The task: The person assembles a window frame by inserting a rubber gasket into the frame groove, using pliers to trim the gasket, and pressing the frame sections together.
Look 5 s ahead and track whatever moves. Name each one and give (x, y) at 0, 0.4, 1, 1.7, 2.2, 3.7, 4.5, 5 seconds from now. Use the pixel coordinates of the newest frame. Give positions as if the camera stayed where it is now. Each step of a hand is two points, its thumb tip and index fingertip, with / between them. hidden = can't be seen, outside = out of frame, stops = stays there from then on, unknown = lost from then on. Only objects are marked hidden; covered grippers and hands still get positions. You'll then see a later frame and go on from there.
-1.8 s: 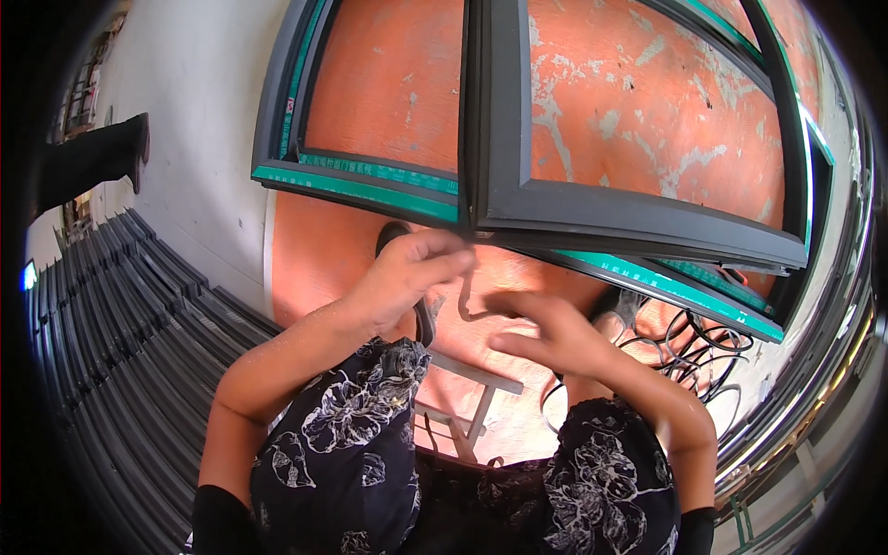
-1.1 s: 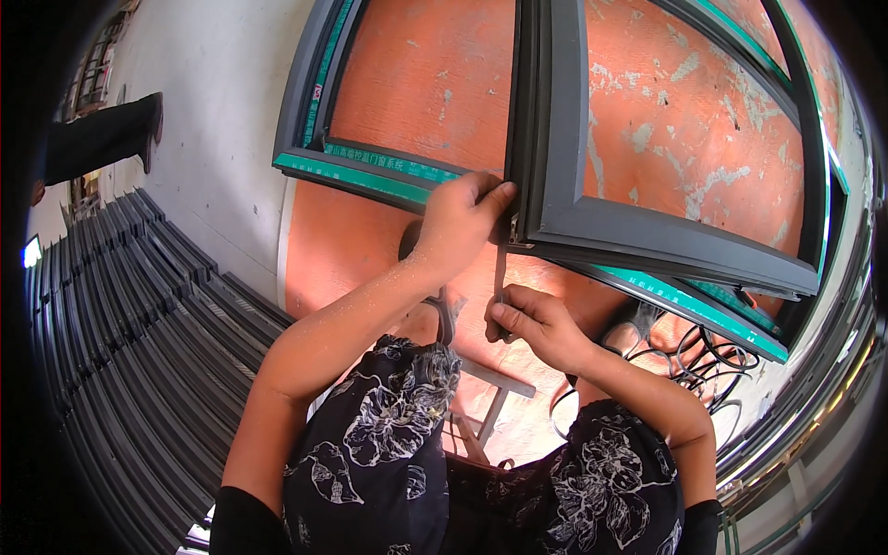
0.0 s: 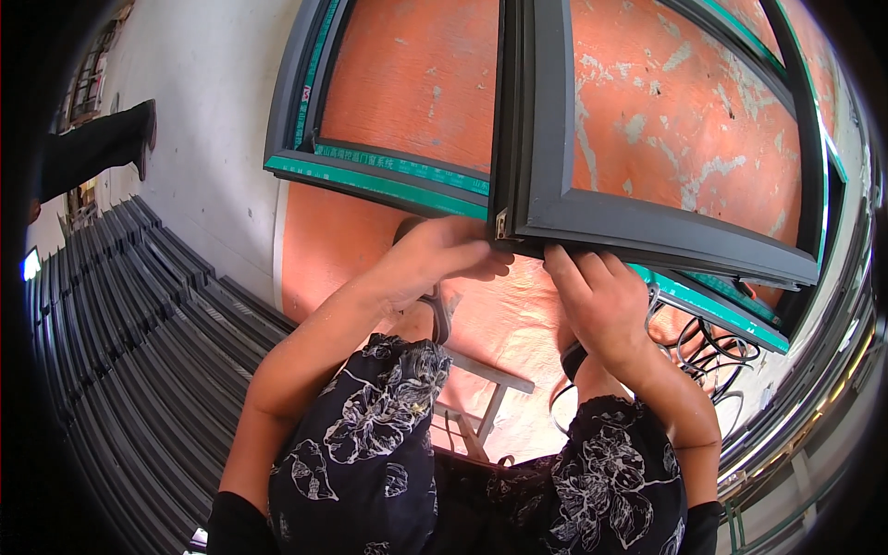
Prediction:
grey window sash frame: (669, 233) (669, 233) (669, 233) (667, 230) (566, 149) (588, 156) stops
black rubber gasket strip: (527, 250) (528, 250) (529, 247) (533, 245) (499, 215) (639, 231) (649, 247) (624, 280)
left hand: (490, 243)/(501, 241) (501, 246)/(506, 242) (501, 246)/(503, 246) (519, 245)/(519, 248) (348, 149)/(352, 159) (592, 244)/(602, 223) (616, 241)/(619, 225) (597, 277)/(600, 266)
right hand: (568, 279)/(559, 250) (566, 280)/(552, 254) (569, 276)/(558, 248) (566, 280)/(554, 240) (634, 296)/(631, 287) (661, 261)/(670, 255) (660, 264)/(671, 255) (726, 281)/(737, 269)

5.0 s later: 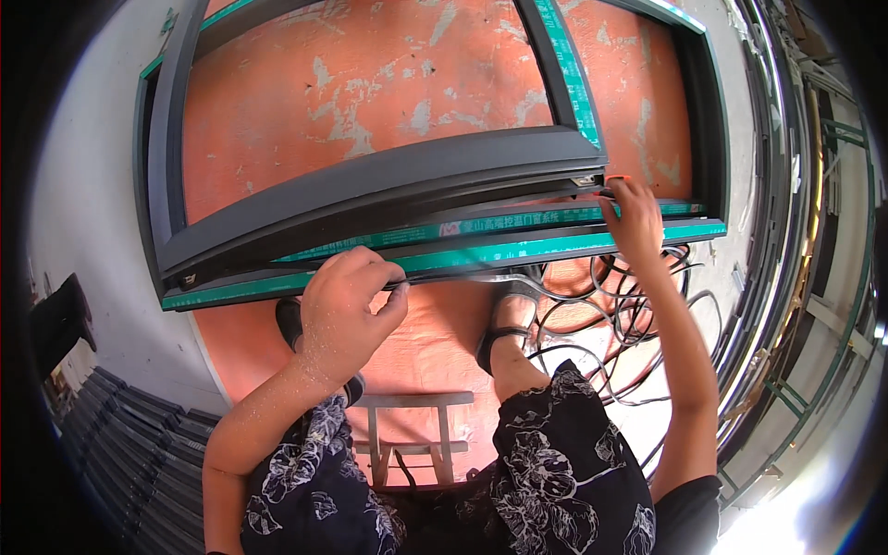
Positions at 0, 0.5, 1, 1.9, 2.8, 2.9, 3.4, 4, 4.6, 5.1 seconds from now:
black rubber gasket strip: (430, 279) (411, 286) (410, 288) (397, 303) (395, 310) (394, 310) (391, 317) (388, 316) (397, 255) (385, 246)
orange-handled cutting pliers: (615, 182) (648, 182) (464, 344) (428, 320) (421, 316) (419, 315) (419, 313) (421, 316) (455, 321) (463, 303)
left hand: (398, 291)/(394, 281) (395, 298)/(392, 284) (393, 305)/(389, 291) (385, 317)/(380, 308) (384, 321)/(377, 312) (385, 322)/(378, 314) (387, 327)/(377, 321) (388, 324)/(379, 318) (389, 265)/(387, 244) (354, 268)/(361, 245)
right hand: (604, 203)/(610, 184) (612, 183)/(613, 176) (468, 372)/(468, 358) (427, 330)/(426, 314) (429, 333)/(425, 312) (421, 332)/(423, 316) (426, 332)/(423, 321) (434, 329)/(430, 306) (433, 343)/(441, 319) (413, 231)/(403, 244)

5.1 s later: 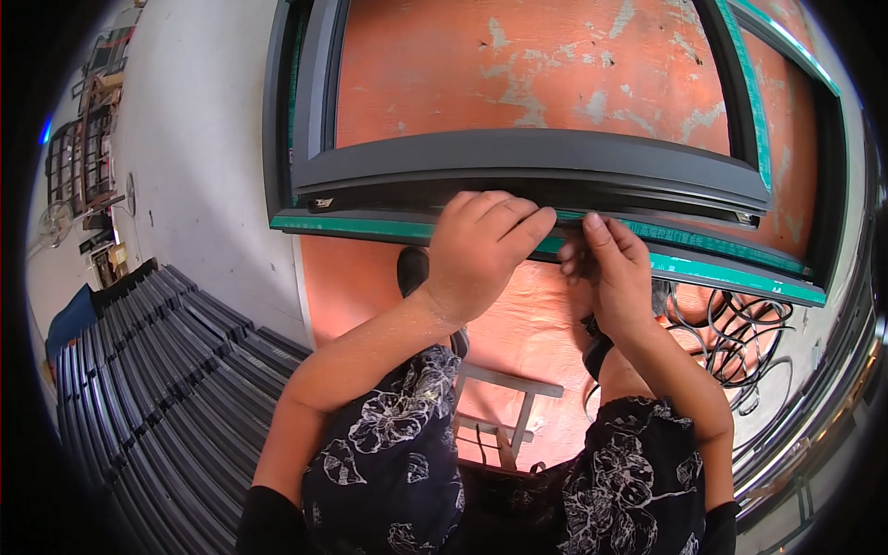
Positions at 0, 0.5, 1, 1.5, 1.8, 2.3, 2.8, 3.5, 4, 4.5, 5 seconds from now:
black rubber gasket strip: (562, 223) (531, 202) (527, 198) (527, 196) (530, 198) (537, 195) (542, 197) (534, 194) (521, 191) (497, 194) (490, 195)
orange-handled cutting pliers: (607, 298) (623, 282) stops
left hand: (525, 236)/(543, 215) (499, 224)/(513, 197) (494, 219)/(508, 196) (496, 220)/(510, 198) (493, 216)/(513, 197) (495, 218)/(518, 193) (503, 218)/(519, 192) (485, 219)/(507, 193) (489, 219)/(506, 192) (443, 226)/(460, 196) (447, 224)/(465, 198)
right hand: (592, 216)/(574, 226) (547, 214)/(541, 219) (546, 199)/(537, 204) (545, 195)/(529, 206) (548, 195)/(527, 221) (561, 196)/(544, 223) (573, 197)/(560, 216) (563, 195)/(547, 200) (540, 194)/(527, 193) (531, 195)/(520, 191) (513, 197)/(505, 189)

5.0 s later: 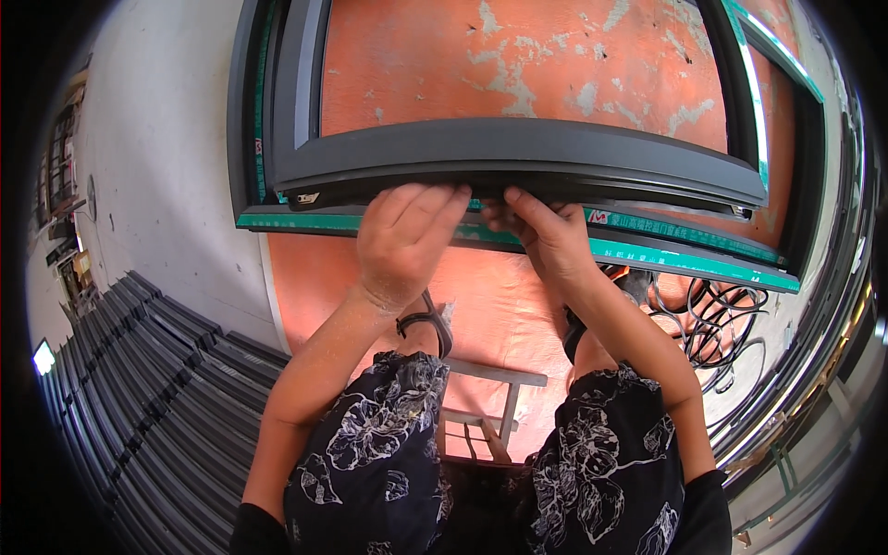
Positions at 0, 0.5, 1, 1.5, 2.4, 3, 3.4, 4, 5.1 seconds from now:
grey window sash frame: (520, 143) (520, 143) (520, 143) (520, 143) (520, 143) (520, 143) (520, 143) (520, 143) (540, 151)
black rubber gasket strip: (488, 186) (463, 185) (446, 188) (430, 186) (410, 188) (401, 187) (401, 191) (378, 193) (550, 193)
left hand: (440, 218)/(463, 190) (421, 227)/(435, 192) (405, 227)/(415, 198) (393, 221)/(401, 195) (380, 222)/(384, 196) (359, 221)/(368, 196) (326, 231)/(321, 218) (343, 205)/(358, 202) (285, 206)/(293, 199)
right hand: (512, 189)/(502, 180) (482, 189)/(474, 184) (464, 199)/(455, 192) (446, 192)/(442, 183) (411, 191)/(408, 187) (399, 198)/(401, 189) (385, 202)/(387, 196) (368, 203)/(368, 195) (647, 197)/(634, 200)

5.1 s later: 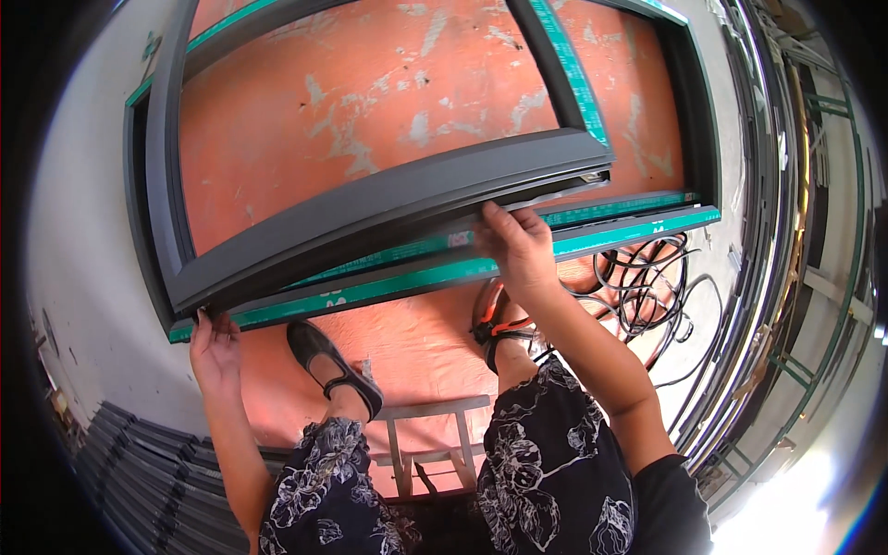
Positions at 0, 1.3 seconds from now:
grey window sash frame: (395, 194) (526, 191)
left hand: (199, 316)/(204, 308) (322, 311)/(334, 293)
right hand: (492, 205)/(483, 211) (595, 179)/(563, 176)

